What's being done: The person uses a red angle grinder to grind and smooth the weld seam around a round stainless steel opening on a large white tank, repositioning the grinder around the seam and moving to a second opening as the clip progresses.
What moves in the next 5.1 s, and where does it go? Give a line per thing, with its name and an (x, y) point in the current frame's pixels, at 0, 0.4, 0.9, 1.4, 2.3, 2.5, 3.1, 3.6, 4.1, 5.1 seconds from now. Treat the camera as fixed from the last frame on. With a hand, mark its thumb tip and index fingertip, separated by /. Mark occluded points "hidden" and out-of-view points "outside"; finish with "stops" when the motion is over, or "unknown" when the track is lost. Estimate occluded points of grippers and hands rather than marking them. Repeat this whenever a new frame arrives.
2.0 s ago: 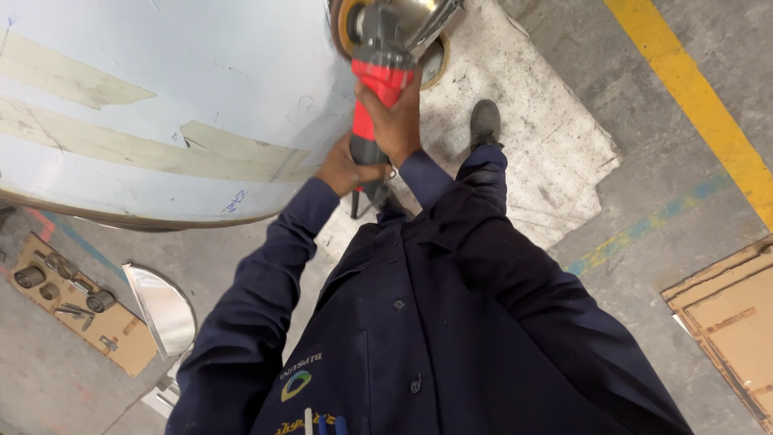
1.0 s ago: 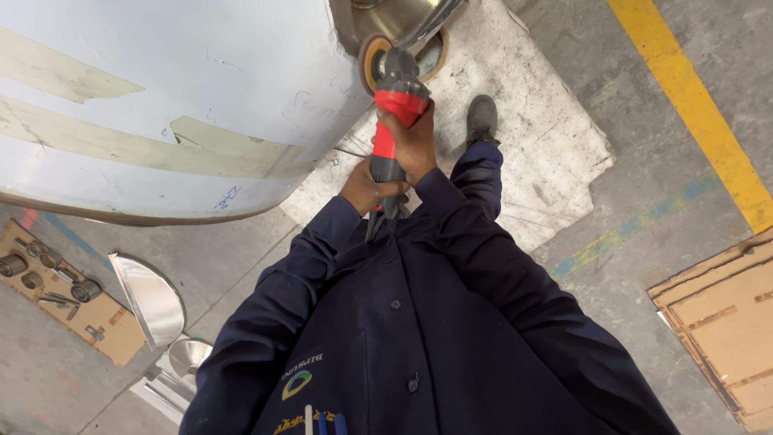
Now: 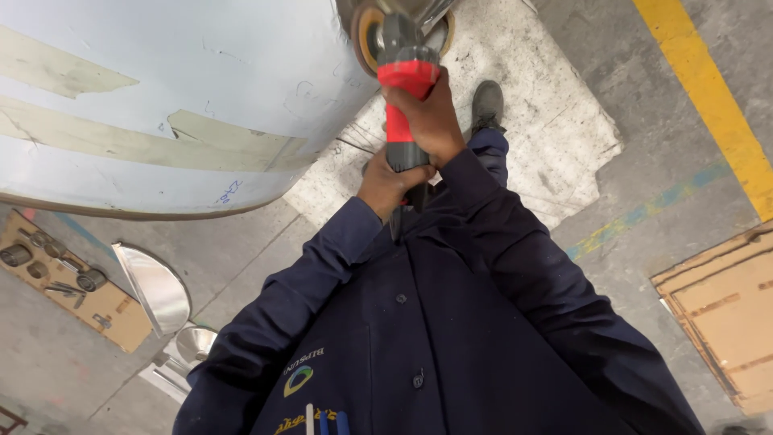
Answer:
red angle grinder: (407, 85) (428, 112) (422, 108) (414, 75) (424, 73) (417, 57) (415, 66) (406, 42) (422, 53) (428, 54)
left hand: (431, 171)/(425, 153) (433, 195)/(421, 165) (436, 184)/(419, 141) (428, 153)/(409, 110) (439, 146)/(430, 120) (438, 130)/(424, 98) (434, 135)/(420, 107) (442, 126)/(429, 99) (442, 117)/(429, 89) (452, 110)/(423, 76)
right hand: (389, 92)/(410, 72) (412, 115)/(444, 93) (410, 118)/(452, 71) (401, 79)/(454, 25) (425, 69)/(461, 30) (421, 55)/(459, 9) (421, 62)/(452, 21) (413, 43)/outside (411, 42)/outside (413, 49)/(440, 4)

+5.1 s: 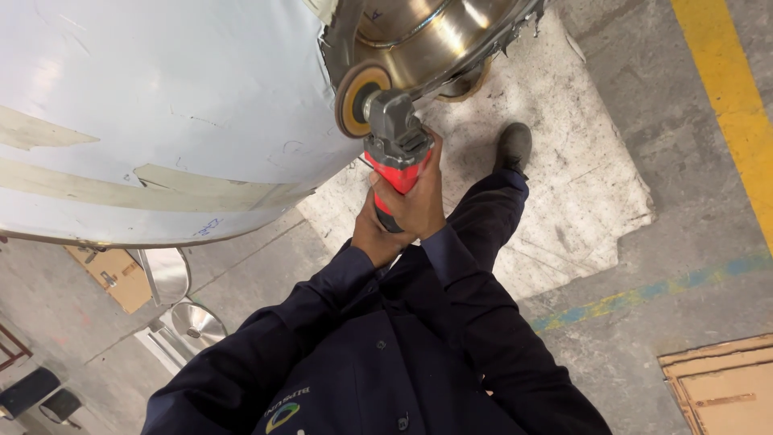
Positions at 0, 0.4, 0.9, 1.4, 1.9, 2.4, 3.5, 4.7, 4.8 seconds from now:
red angle grinder: (397, 167) (402, 171) (403, 175) (397, 175) (386, 149) (384, 193) (436, 132) (491, 89) (507, 64)
left hand: (422, 226)/(395, 177) (423, 234)/(400, 180) (426, 238)/(408, 185) (430, 235)/(401, 180) (413, 215)/(385, 161) (392, 266)/(389, 223) (464, 231)/(420, 196) (507, 189)/(487, 143) (515, 174)/(487, 124)
right hand: (374, 172)/(412, 121) (374, 178)/(416, 126) (369, 184)/(414, 128) (368, 183)/(408, 125) (354, 158)/(400, 100) (354, 198)/(403, 167) (425, 141)/(418, 124) (465, 107)/(498, 59) (481, 81)/(511, 33)

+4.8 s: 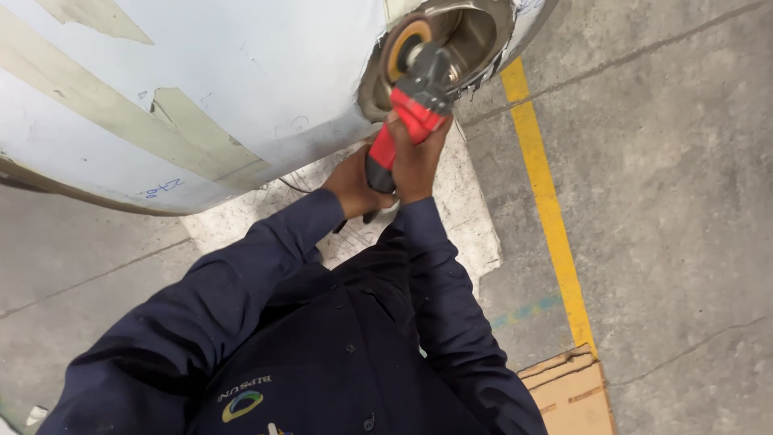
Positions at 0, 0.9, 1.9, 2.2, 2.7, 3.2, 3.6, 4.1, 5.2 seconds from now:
red angle grinder: (413, 116) (391, 199) (367, 197) (342, 195) (338, 203) (338, 206) (316, 201) (325, 194) (299, 204)
left hand: (395, 203)/(384, 156) (382, 273)/(383, 236) (395, 271)/(387, 232) (390, 257)/(387, 234) (391, 262)/(390, 238) (382, 265)/(364, 239) (364, 263)/(342, 238) (369, 256)/(372, 230) (346, 265)/(325, 240)
right hand: (393, 119)/(423, 95) (369, 202)/(391, 188) (339, 221)/(377, 177) (323, 227)/(344, 178) (326, 233)/(337, 179) (316, 229)/(340, 181) (292, 227)/(313, 181) (308, 220)/(330, 167) (279, 229)/(298, 184)

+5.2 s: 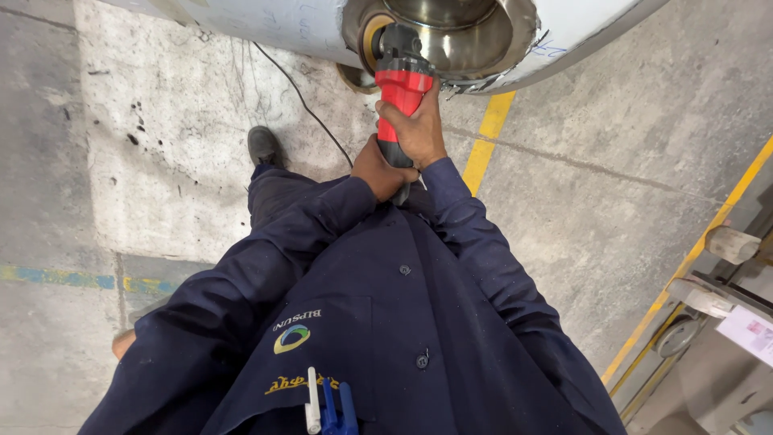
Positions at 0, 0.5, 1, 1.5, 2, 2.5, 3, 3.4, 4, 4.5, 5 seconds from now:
red angle grinder: (401, 91) (401, 91) (408, 95) (400, 100) (400, 96) (403, 97) (401, 92) (397, 95) (413, 134) (425, 105) (438, 103)
left hand: (415, 173)/(390, 141) (416, 172)/(404, 150) (417, 174)/(414, 154) (411, 180)/(386, 151) (408, 175)/(389, 149) (405, 178)/(398, 155) (406, 180)/(373, 144) (397, 175)/(389, 153) (394, 204)/(393, 171) (389, 172)/(396, 147) (408, 168)/(413, 141)
right hand: (379, 105)/(412, 70) (379, 106)/(425, 70) (389, 114)/(442, 72) (377, 112)/(411, 78) (379, 106)/(414, 77) (381, 111)/(437, 80) (379, 105)/(407, 78) (373, 106)/(428, 77) (395, 137)/(428, 123) (417, 108)/(466, 96) (424, 104)/(458, 92)

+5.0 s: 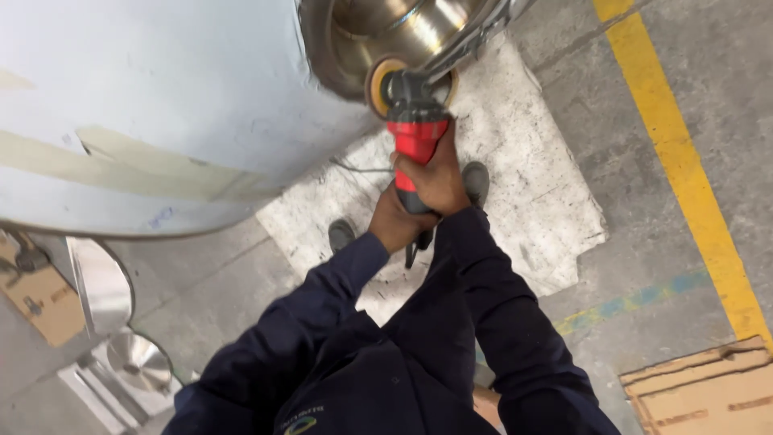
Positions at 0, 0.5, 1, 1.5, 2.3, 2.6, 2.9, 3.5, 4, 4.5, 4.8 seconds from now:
red angle grinder: (415, 137) (477, 223) (453, 186) (397, 90) (403, 103) (437, 108) (479, 140) (530, 143) (491, 142) (482, 151) (498, 139)
left hand: (437, 219)/(427, 187) (467, 295)/(451, 253) (444, 259)/(433, 221) (397, 188)/(401, 167) (413, 202)/(407, 172) (435, 214)/(420, 175) (480, 232)/(473, 199) (517, 233)/(519, 209) (519, 245)/(497, 221) (511, 244)/(499, 219) (508, 232)/(514, 210)
right hand: (395, 157)/(426, 109) (457, 227)/(467, 208) (428, 198)/(442, 176) (369, 110)/(430, 59) (374, 125)/(417, 73) (415, 133)/(448, 84) (455, 159)/(498, 114) (510, 164)/(573, 114) (475, 170)/(489, 110) (457, 175)/(490, 123) (475, 165)/(538, 107)

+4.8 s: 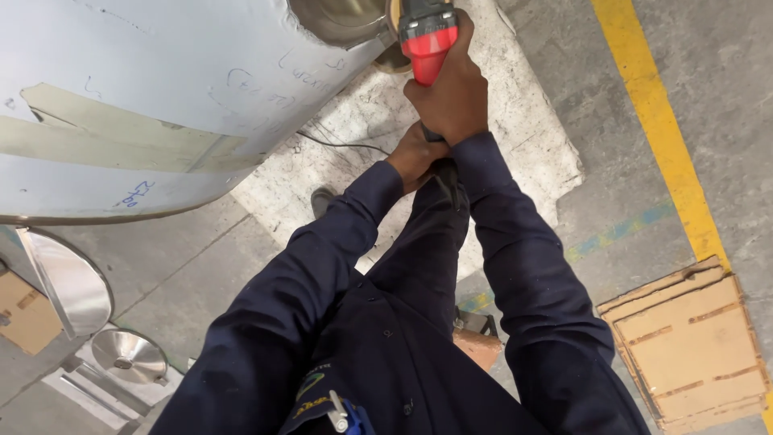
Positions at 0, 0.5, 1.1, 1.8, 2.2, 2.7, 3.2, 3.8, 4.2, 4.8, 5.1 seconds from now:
red angle grinder: (429, 53) (384, 95) (343, 97) (452, 95) (412, 97) (321, 93) (389, 86) (342, 78) (324, 53) (373, 66) (362, 63)
left hand: (456, 148)/(459, 127) (399, 183)/(392, 154) (354, 202)/(334, 157) (431, 186)/(432, 160) (416, 197)/(417, 167) (336, 192)/(317, 147) (389, 177)/(387, 145) (375, 191)/(361, 164) (370, 168)/(324, 145) (403, 158)/(391, 138) (395, 170)/(387, 152)
right hand: (413, 84)/(459, 11) (360, 111)/(396, 65) (315, 117)/(352, 66) (423, 105)/(486, 73) (383, 115)/(434, 65) (287, 115)/(325, 59) (361, 99)/(405, 62) (317, 106)/(344, 46) (303, 73)/(311, 36) (351, 88)/(382, 38) (341, 87)/(368, 34)

